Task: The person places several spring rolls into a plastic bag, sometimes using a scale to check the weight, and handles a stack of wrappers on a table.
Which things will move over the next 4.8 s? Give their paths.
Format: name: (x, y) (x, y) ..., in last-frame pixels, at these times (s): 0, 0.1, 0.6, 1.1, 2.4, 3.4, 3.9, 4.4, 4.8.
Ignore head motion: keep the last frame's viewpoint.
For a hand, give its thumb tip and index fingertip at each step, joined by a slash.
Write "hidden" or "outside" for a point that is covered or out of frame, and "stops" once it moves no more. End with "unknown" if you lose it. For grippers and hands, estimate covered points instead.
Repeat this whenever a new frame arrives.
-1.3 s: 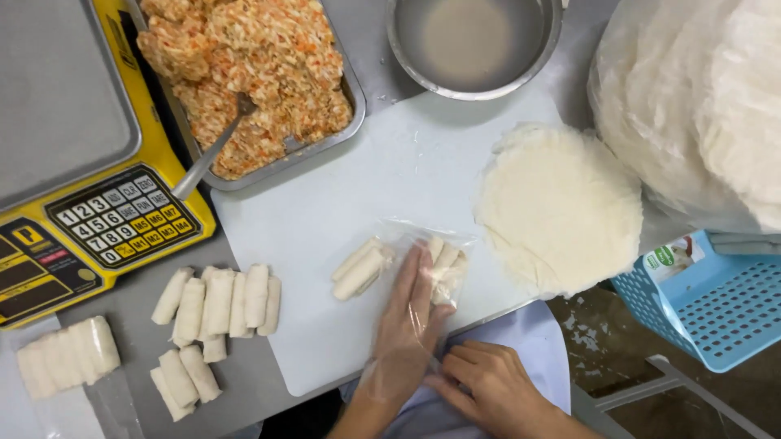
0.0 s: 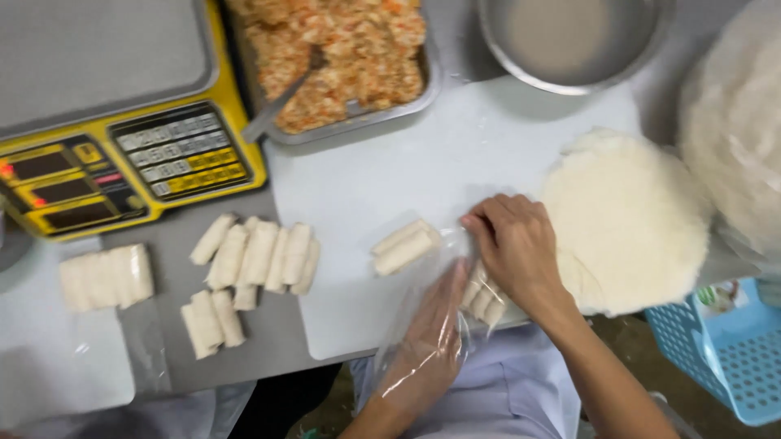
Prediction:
bunch of three spring rolls: (212, 322) (212, 322) (212, 322) (210, 320) (182, 328) (136, 364) (95, 372) (89, 390) (135, 421)
small bunch of spring rolls: (404, 246) (404, 246) (404, 246) (391, 255) (385, 250) (395, 252) (373, 280) (395, 284) (543, 215)
left hand: (459, 317)/(457, 266) (449, 335)/(454, 278) (425, 352)/(432, 297) (228, 328)/(180, 306) (139, 296)/(128, 276) (146, 367)/(112, 328) (142, 356)/(104, 347) (120, 378)/(108, 378) (183, 398)/(152, 392)
right hand: (465, 216)/(476, 224) (464, 220)/(473, 225) (481, 200)/(487, 201) (401, 247)/(390, 227) unknown

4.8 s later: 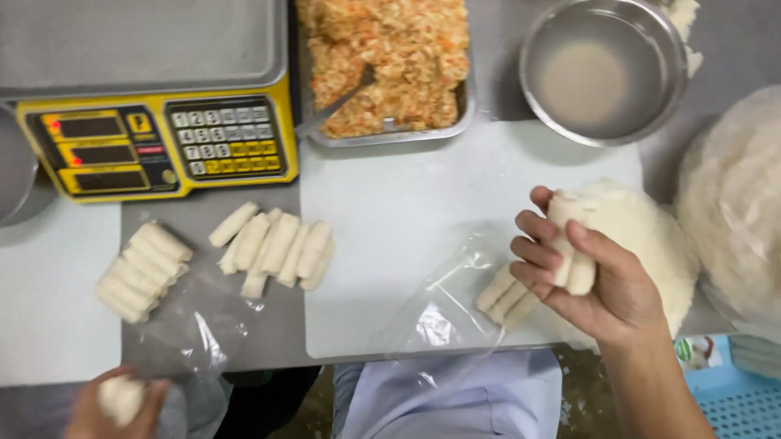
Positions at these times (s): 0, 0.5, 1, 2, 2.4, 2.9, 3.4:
bunch of three spring rolls: (122, 398) (366, 233) (370, 219) stops
small bunch of spring rolls: (571, 244) (491, 240) (451, 215) (415, 247) (415, 250) (473, 287) (486, 278)
single spring roll: hidden hidden hidden (367, 263) (361, 293) (447, 272) (469, 263)
left hand: (175, 381)/(144, 370) (384, 251)/(361, 211) (287, 223)/(291, 190) (370, 278)/(374, 248) (360, 316)/(357, 279) (452, 296)/(443, 254) (480, 296)/(472, 249)
right hand: (561, 234)/(534, 204) (486, 244)/(467, 194) (431, 234)/(434, 184) (416, 242)/(402, 216) (418, 250)/(405, 217) (484, 279)/(472, 251) (492, 274)/(491, 247)

